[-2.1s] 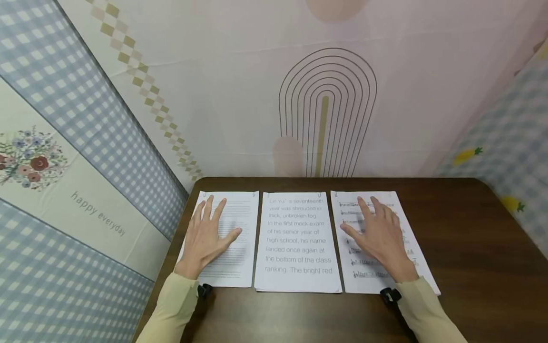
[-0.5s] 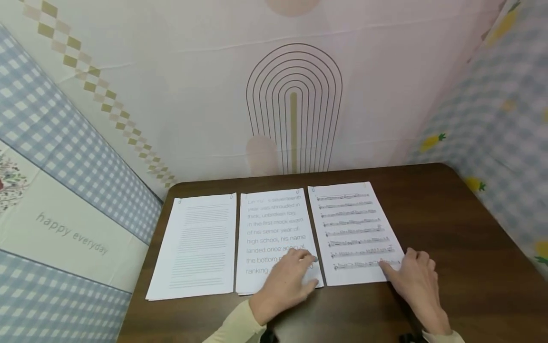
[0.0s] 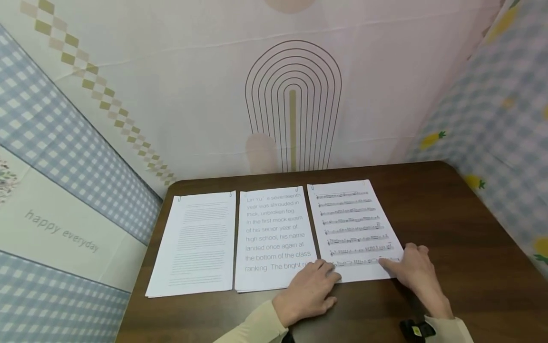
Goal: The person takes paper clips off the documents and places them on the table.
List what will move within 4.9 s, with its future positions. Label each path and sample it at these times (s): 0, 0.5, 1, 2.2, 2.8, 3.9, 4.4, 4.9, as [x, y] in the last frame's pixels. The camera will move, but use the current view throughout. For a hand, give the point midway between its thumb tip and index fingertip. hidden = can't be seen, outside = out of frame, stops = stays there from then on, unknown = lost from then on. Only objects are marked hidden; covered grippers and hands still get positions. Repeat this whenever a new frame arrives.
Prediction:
sheet music stack: [353, 229] [353, 228] [357, 226] [333, 242] [322, 251] [319, 274] [322, 279] [326, 281]
yellow paper clip: [365, 182] [365, 182] hidden hidden [339, 188] [348, 212] [351, 216] [355, 212]
blue paper clip: [312, 188] [312, 188] [316, 188] [284, 193] [274, 195] [278, 211] [281, 215] [286, 217]
left hand: [340, 288] [338, 286] [324, 251] [304, 235] [292, 245] [289, 266] [293, 272] [297, 274]
right hand: [396, 257] [398, 252] [402, 251] [381, 269] [362, 285] [345, 211] [347, 215] [356, 213]

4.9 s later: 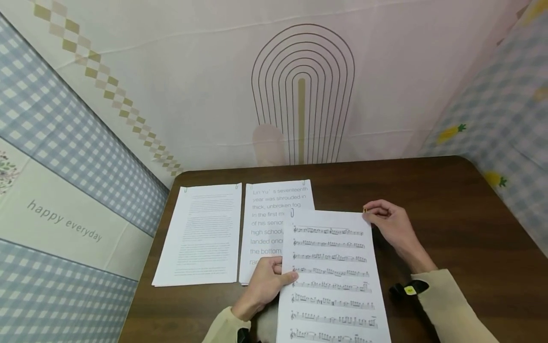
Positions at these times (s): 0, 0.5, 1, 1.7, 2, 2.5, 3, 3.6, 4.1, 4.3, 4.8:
sheet music stack: [331, 281] [328, 282] [326, 277] [327, 274] [326, 275] [329, 277] [333, 278] [335, 278] [340, 279] [342, 284] [337, 282]
yellow paper clip: [365, 210] [393, 208] [409, 215] [407, 217] stops
blue paper clip: [292, 212] [290, 213] [288, 209] [286, 208] [286, 209] [290, 209] [294, 209] [296, 211] [298, 211] [303, 201] [337, 195]
right hand: [366, 210] [394, 209] [408, 216] [407, 216] [410, 213] [354, 203] [303, 208] [297, 212] [299, 210] [303, 205] [337, 196]

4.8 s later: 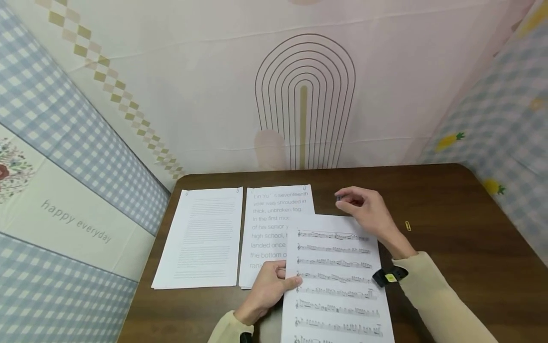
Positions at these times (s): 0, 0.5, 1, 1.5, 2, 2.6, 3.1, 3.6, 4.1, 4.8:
sheet music stack: [337, 286] [334, 284] [334, 284] [334, 283] [333, 281] [336, 271] [344, 258] [355, 247] [368, 231] [362, 232]
blue paper clip: [337, 199] [385, 204] [412, 213] [414, 221] [413, 223] stops
left hand: [306, 276] [305, 275] [305, 274] [304, 272] [304, 270] [306, 263] [313, 250] [319, 242] [276, 239] [247, 242]
right hand: [337, 200] [385, 204] [411, 213] [414, 219] [414, 221] [403, 226] [383, 256] [390, 250] [404, 236] [398, 233]

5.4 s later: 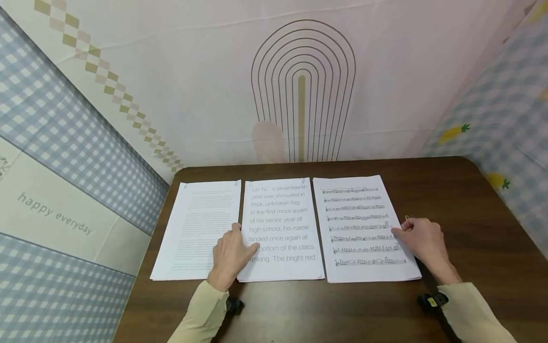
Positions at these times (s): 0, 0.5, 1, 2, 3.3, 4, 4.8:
large-print text document: [280, 228] [280, 227] [279, 227] [295, 237] [298, 257] [300, 261] [294, 254]
green paper clip: [303, 181] [303, 181] [303, 181] [331, 179] [325, 194] [335, 191] [365, 191]
yellow paper clip: [251, 183] [251, 183] [251, 183] [262, 172] [260, 198] [261, 197] [255, 194]
left hand: [250, 237] [252, 241] [249, 236] [261, 251] [269, 272] [268, 276] [263, 272]
right hand: [400, 233] [399, 235] [400, 236] [354, 189] [324, 194] [334, 190] [364, 190]

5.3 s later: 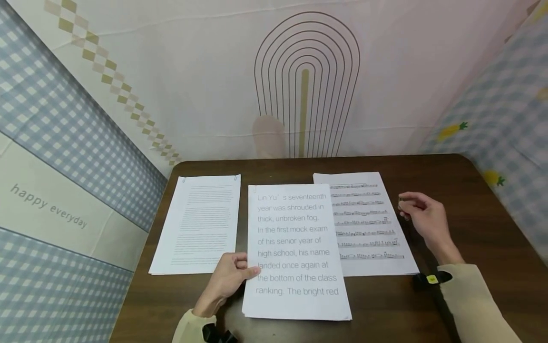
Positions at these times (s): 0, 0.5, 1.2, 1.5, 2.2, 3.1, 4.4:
large-print text document: [294, 248] [294, 248] [294, 248] [294, 248] [296, 250] [301, 261] [301, 264]
green paper clip: [400, 201] [419, 208] [417, 213] [417, 213] hidden [415, 213] [415, 213]
yellow paper clip: [255, 189] [255, 189] [255, 188] [256, 189] [259, 189] [269, 193] [266, 195]
right hand: [402, 198] [420, 206] [419, 210] [419, 209] [383, 188] [276, 190] [268, 196]

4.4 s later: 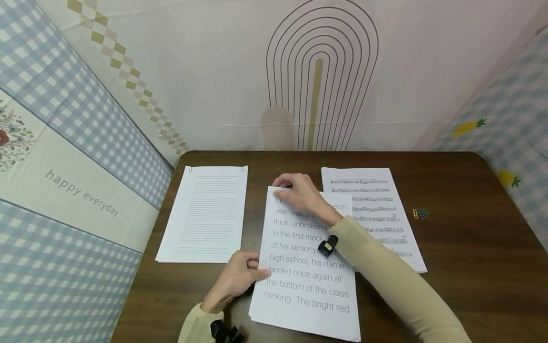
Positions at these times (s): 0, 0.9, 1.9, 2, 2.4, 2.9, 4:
large-print text document: [307, 259] [309, 259] [305, 254] [302, 252] [294, 239] [285, 224] [285, 217]
yellow paper clip: [274, 189] [277, 186] [295, 173] [300, 172] [331, 175] [385, 187] [441, 210]
left hand: [274, 268] [275, 268] [272, 266] [269, 264] [262, 254] [255, 242] [255, 229]
right hand: [276, 190] [279, 187] [296, 175] [301, 174] [331, 176] [386, 188] [443, 208]

